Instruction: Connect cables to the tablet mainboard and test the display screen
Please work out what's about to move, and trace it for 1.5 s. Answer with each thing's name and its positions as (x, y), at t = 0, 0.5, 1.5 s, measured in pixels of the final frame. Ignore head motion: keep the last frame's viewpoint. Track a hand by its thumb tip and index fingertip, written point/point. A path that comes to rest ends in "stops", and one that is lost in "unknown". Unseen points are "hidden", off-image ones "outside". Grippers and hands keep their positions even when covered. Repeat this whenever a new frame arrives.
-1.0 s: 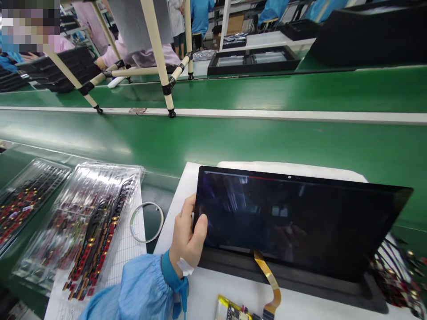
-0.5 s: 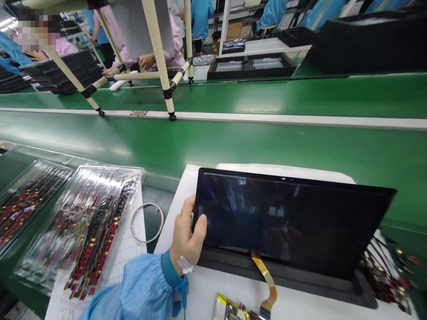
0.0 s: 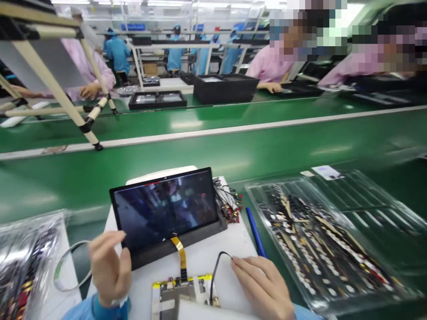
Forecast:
left hand: (132, 243)/(133, 229) (246, 238)/(242, 237) (264, 241)/(267, 238)
right hand: (246, 273)/(233, 264) (227, 262)/(218, 264) (234, 263)/(222, 262)

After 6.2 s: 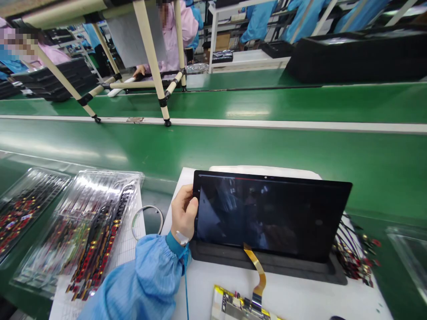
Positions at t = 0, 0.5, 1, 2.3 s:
black tablet display screen: (266, 216) (266, 216) (253, 211) (236, 201)
left hand: (197, 195)/(202, 189) (198, 195)/(203, 189) (192, 193)/(195, 186) (183, 183)/(186, 175)

